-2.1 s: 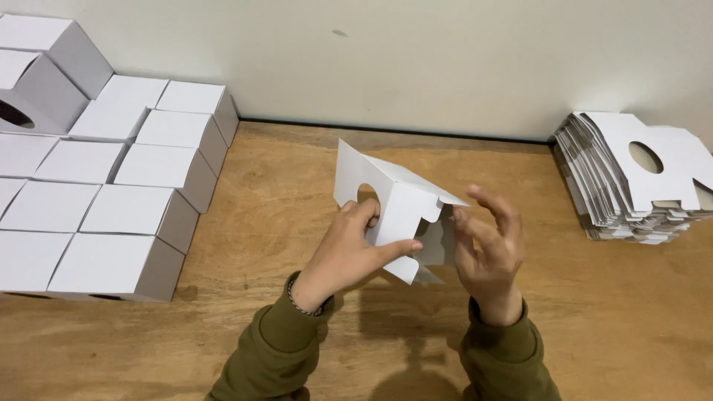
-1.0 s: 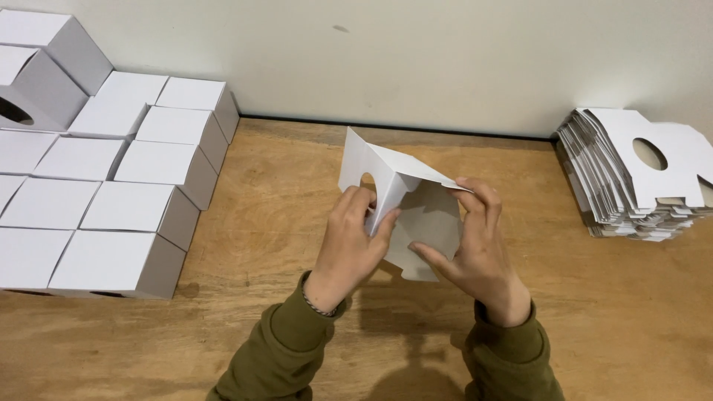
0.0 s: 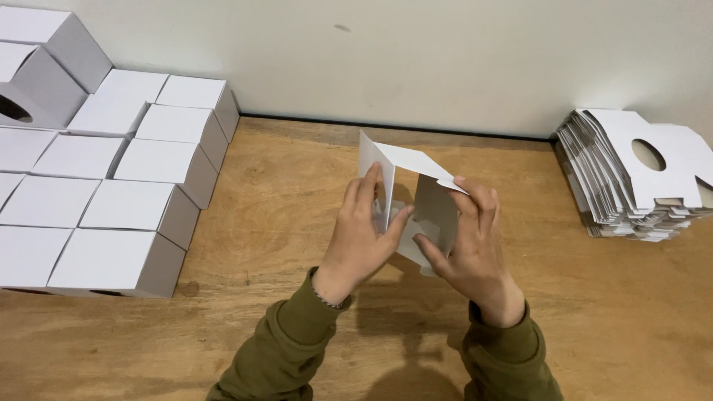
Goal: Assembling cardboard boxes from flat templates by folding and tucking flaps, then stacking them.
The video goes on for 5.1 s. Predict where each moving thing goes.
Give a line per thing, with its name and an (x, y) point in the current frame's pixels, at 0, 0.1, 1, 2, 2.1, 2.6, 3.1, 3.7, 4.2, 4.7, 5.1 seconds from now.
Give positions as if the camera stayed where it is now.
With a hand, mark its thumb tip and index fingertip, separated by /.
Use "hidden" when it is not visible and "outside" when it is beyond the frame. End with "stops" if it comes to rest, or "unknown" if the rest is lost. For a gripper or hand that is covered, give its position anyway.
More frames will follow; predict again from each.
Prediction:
white cardboard box with oval hole: (408, 203) (408, 203) (429, 206) (408, 208) (408, 208) (400, 206) (441, 191) (433, 204) (417, 217) (414, 217) (411, 229)
left hand: (408, 209)/(377, 165) (403, 208)/(374, 166) (396, 242)/(391, 173) (401, 255)/(413, 191) (409, 251)/(414, 194) (410, 251)/(414, 199) (399, 240)/(405, 172) (383, 238)/(416, 190) (371, 208)/(395, 182) (377, 213)/(390, 185) (396, 229)/(396, 196)
right hand: (418, 235)/(446, 191) (418, 234)/(450, 191) (450, 227)/(462, 208) (448, 218)/(450, 219) (445, 219)/(447, 220) (430, 233)/(444, 248) (475, 200)/(480, 230) (427, 226)/(455, 205) (426, 250)/(470, 174) (456, 228)/(445, 226) (418, 264)/(443, 211)

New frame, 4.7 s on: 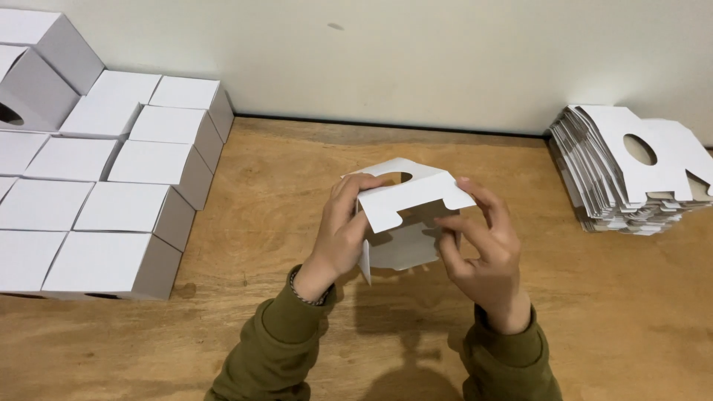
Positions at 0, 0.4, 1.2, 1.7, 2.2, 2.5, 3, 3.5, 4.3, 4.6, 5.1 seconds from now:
white cardboard box with oval hole: (408, 214) (405, 225) (414, 215) (416, 208) (412, 205) (404, 208) (421, 206) (419, 207) (431, 218) (425, 218) (426, 220)
left hand: (371, 210)/(384, 182) (390, 226)/(390, 193) (397, 229)/(392, 171) (379, 228)/(384, 158) (404, 236)/(371, 151) (390, 218)/(370, 157) (403, 249)/(400, 196) (381, 252)/(394, 232) (388, 253)/(394, 221) (400, 285)/(372, 237) (401, 275)/(406, 237)
right hand: (450, 224)/(438, 222) (413, 260)/(436, 207) (420, 272)/(464, 202) (421, 259)/(465, 205) (415, 257)/(458, 205) (405, 260)/(437, 216) (430, 249)/(477, 204) (439, 245)/(472, 201) (448, 246)/(489, 203) (484, 239)/(488, 217) (495, 242)/(460, 236)

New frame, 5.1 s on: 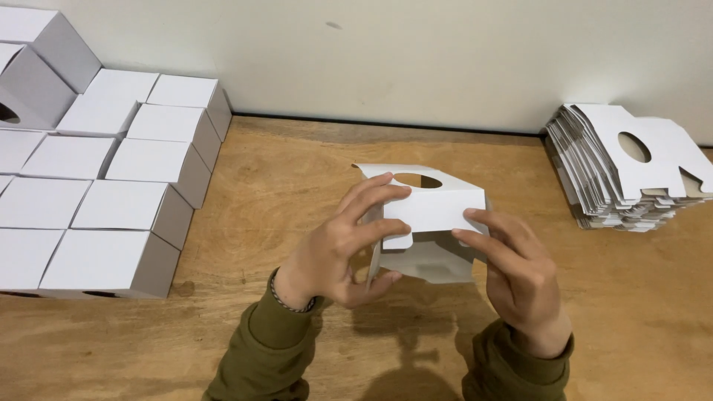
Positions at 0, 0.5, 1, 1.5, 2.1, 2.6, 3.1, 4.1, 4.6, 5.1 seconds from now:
white cardboard box with oval hole: (426, 218) (418, 222) (400, 184) (399, 186) (393, 190) (398, 197) (404, 198) (410, 202) (398, 197) (409, 202)
left hand: (401, 273)/(406, 235) (430, 248)/(413, 216) (397, 210)/(366, 175) (404, 219)/(362, 167) (402, 224)/(350, 166) (402, 219)/(353, 164) (411, 221)/(376, 172) (400, 235)/(366, 155) (398, 222)/(349, 152) (401, 239)/(351, 169)
right hand: (494, 240)/(459, 234) (460, 250)/(438, 248) (450, 216)/(444, 227) (465, 219)/(427, 224) (448, 215)/(419, 219) (435, 222)/(421, 218) (440, 218)/(432, 215) (476, 240)/(471, 259) (471, 201)/(475, 188) (441, 240)/(473, 175)

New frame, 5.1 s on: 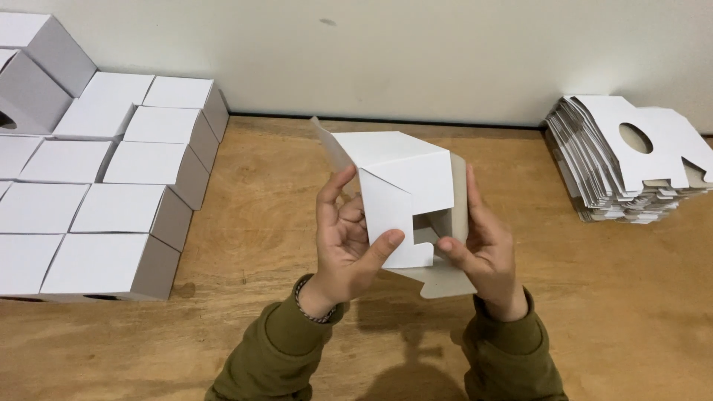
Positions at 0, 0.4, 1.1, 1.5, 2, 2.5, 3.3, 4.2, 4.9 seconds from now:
white cardboard box with oval hole: (403, 198) (407, 202) (411, 197) (413, 198) (412, 193) (406, 184) (413, 187) (417, 195) (415, 200)
left hand: (396, 236)/(344, 166) (412, 237)/(388, 173) (408, 232)/(396, 177) (409, 235)/(399, 187) (409, 230)/(393, 179) (398, 223)/(358, 169) (411, 244)/(363, 200) (407, 238)/(364, 180) (421, 247)/(394, 192)
right hand: (437, 236)/(468, 170) (439, 238)/(436, 219) (443, 225)/(444, 247) (431, 247)/(459, 272) (434, 237)/(452, 261) (445, 249)/(450, 242) (449, 230)/(463, 241) (465, 239)/(513, 212) (444, 244)/(460, 219)

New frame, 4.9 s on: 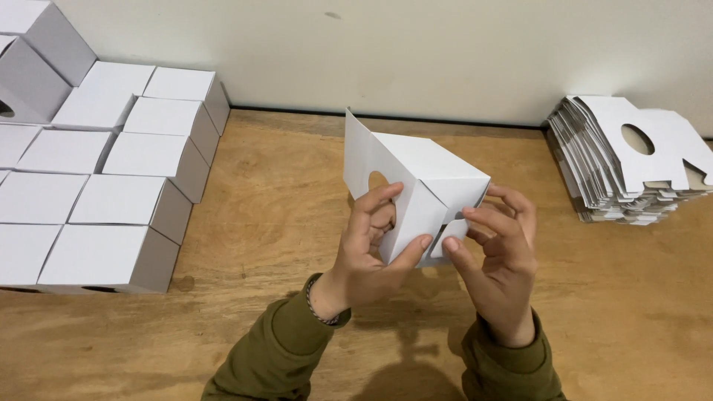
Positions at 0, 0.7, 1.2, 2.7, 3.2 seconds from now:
white cardboard box with oval hole: (421, 196) (426, 204) (433, 206) (418, 177) (433, 189)
left hand: (426, 244)/(400, 188) (430, 251)/(405, 196) (415, 249)/(390, 195) (415, 248)/(388, 174) (372, 218)/(360, 156)
right hand: (449, 241)/(467, 216) (446, 246)/(465, 220) (467, 241)/(516, 168) (460, 286)/(483, 201) (481, 236)/(512, 190)

